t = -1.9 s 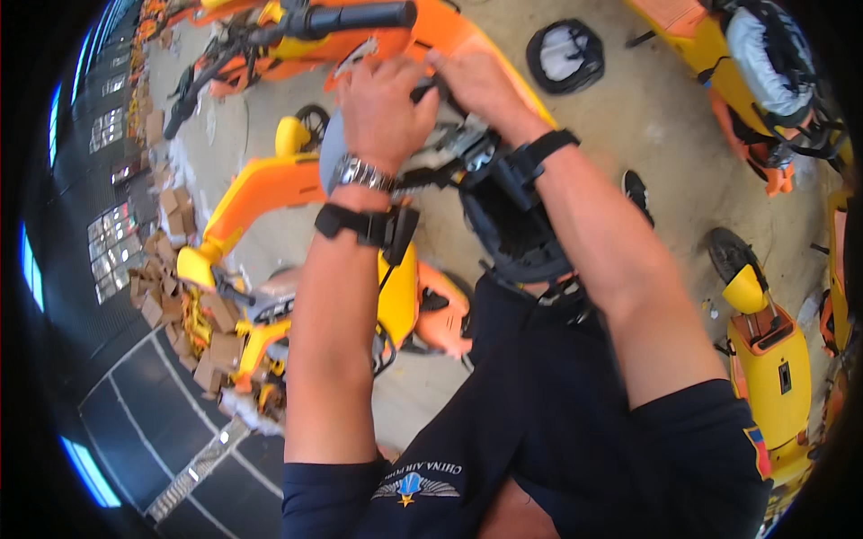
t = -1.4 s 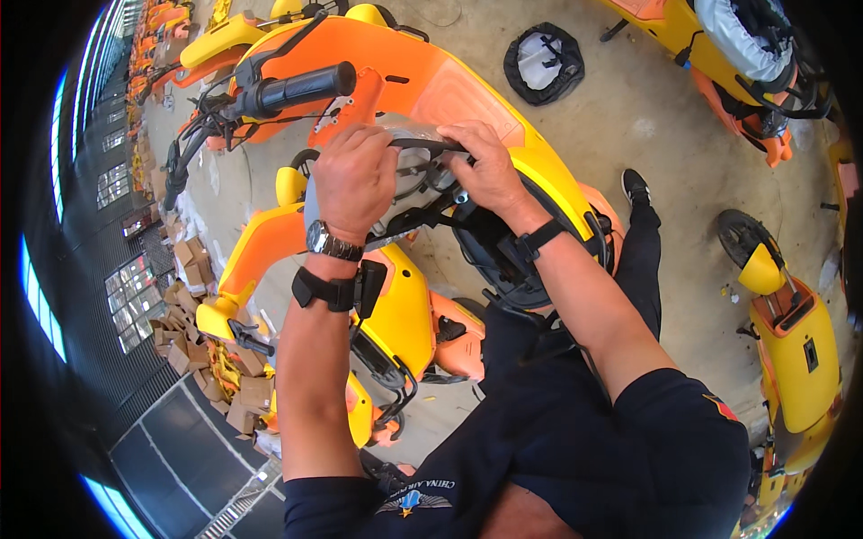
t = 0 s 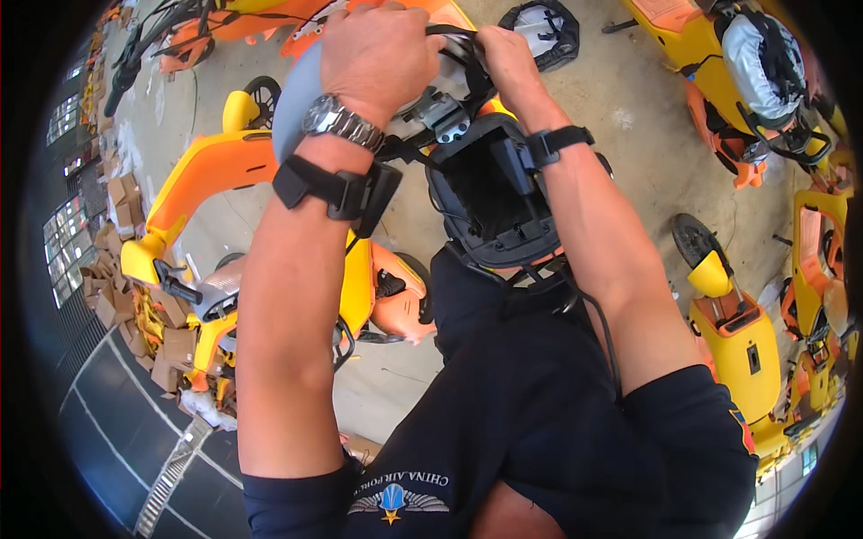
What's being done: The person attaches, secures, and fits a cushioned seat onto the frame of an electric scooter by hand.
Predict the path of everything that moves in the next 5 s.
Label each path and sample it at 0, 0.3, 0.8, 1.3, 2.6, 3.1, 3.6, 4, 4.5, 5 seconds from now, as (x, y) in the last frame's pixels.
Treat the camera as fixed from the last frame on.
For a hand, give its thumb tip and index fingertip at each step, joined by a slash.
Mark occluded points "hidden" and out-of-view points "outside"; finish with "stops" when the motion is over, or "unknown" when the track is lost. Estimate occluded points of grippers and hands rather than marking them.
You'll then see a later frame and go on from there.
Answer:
scooter seat with grey and silver cover: (364, 88) (346, 85) (376, 80) (365, 82) (395, 80) (412, 95) (517, 190) (526, 194) (400, 81) (395, 91)
left hand: (445, 40)/(425, 21) (447, 40)/(422, 35) (389, 66)/(380, 28) (427, 61)/(386, 37) (411, 134)/(423, 154) (422, 152)/(430, 157) (497, 250)/(497, 239) (504, 257)/(501, 243) (414, 143)/(423, 139) (414, 136)/(426, 141)
right hand: (480, 43)/(472, 48) (452, 69)/(451, 25) (456, 50)/(447, 37) outside/(428, 28) (468, 29)/(482, 28) (503, 74)/(495, 48) (599, 197)/(587, 187) (599, 216)/(591, 207) (472, 88)/(475, 98) (453, 123)/(457, 132)

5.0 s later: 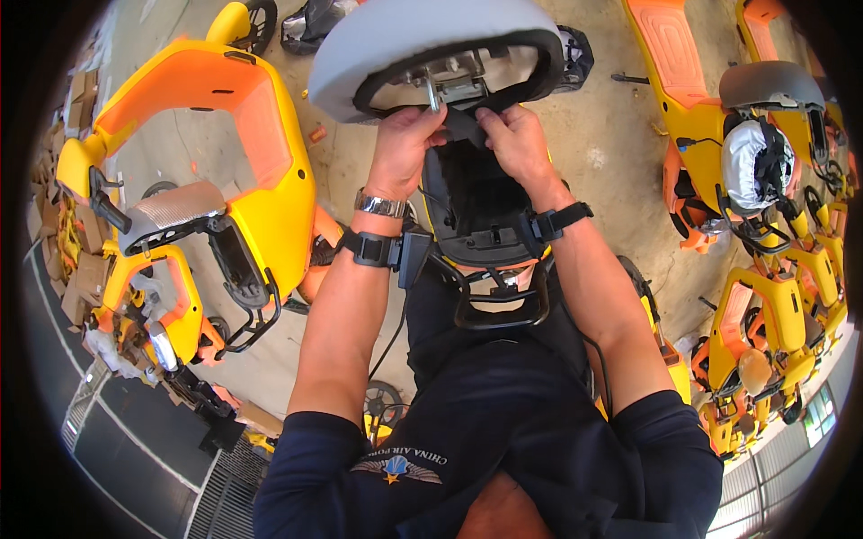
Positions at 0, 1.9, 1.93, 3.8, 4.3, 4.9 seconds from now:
scooter seat with grey and silver cover: (438, 54) (456, 39) (455, 39) (439, 48) (443, 45) (455, 49)
left hand: (442, 108)/(451, 117) (496, 102)/(497, 110) (496, 104)/(496, 111) (443, 133)/(453, 123) (463, 150)/(461, 144) (502, 110)/(498, 101)
right hand: (483, 109)/(478, 119) (516, 89)/(506, 70) (523, 89)/(512, 71) (476, 103)/(478, 119) (477, 121)/(471, 110) (498, 106)/(489, 100)

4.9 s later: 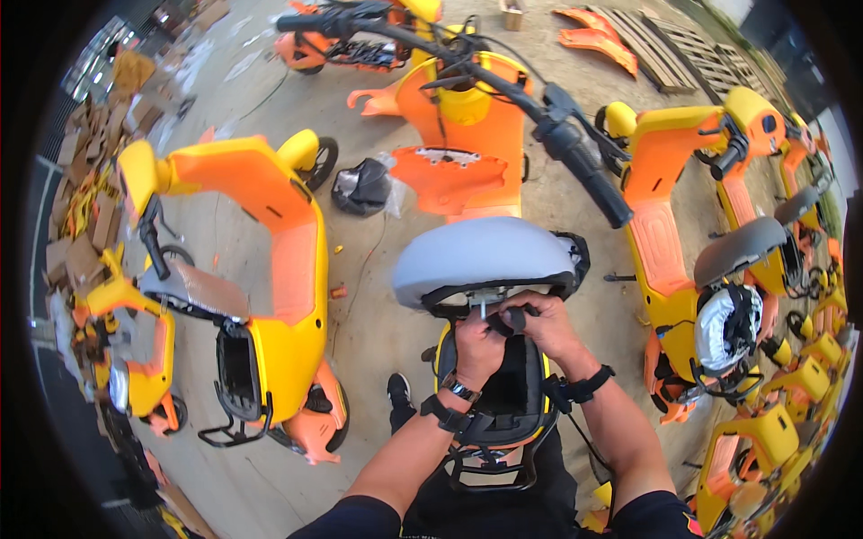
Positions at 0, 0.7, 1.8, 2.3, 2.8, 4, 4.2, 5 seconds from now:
scooter seat with grey and silver cover: (485, 264) (510, 292) (505, 253) (503, 265) (512, 263) (507, 254) (503, 257) (511, 255)
left hand: (512, 318)/(510, 310) (532, 342)/(532, 328) (527, 334)/(516, 329) (550, 325)/(535, 321) (562, 312)/(556, 311) (555, 295)/(546, 295) (546, 302)/(544, 295) (540, 293)/(541, 288)
right hand: (510, 316)/(504, 310) (560, 339)/(555, 338) (574, 319)/(576, 317) (577, 329)/(569, 322) (575, 303)/(565, 289) (606, 286)/(598, 276) (615, 295)/(612, 293) (573, 293)/(573, 288)

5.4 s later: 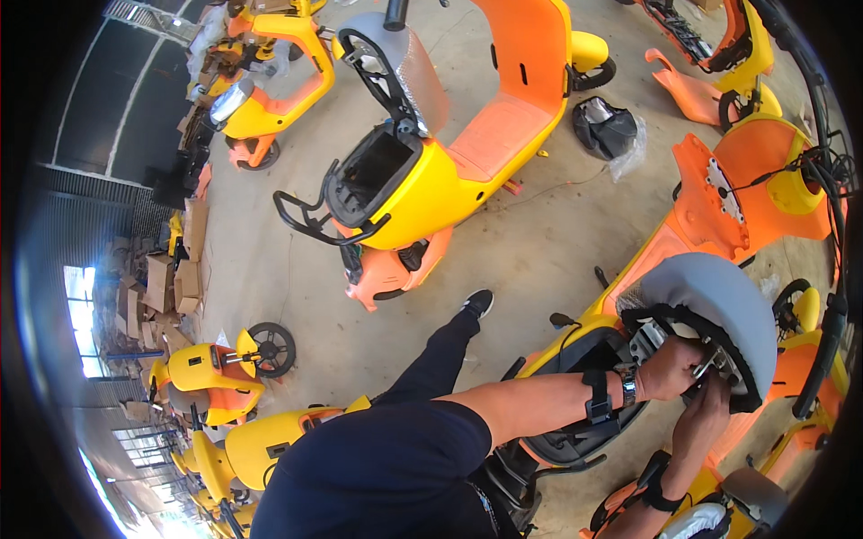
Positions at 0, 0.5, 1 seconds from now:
left hand: (707, 374)/(706, 368) (700, 374)/(706, 360) (677, 368)/(696, 368)
right hand: (711, 386)/(717, 367) (699, 387)/(699, 384) (697, 382)/(700, 370)

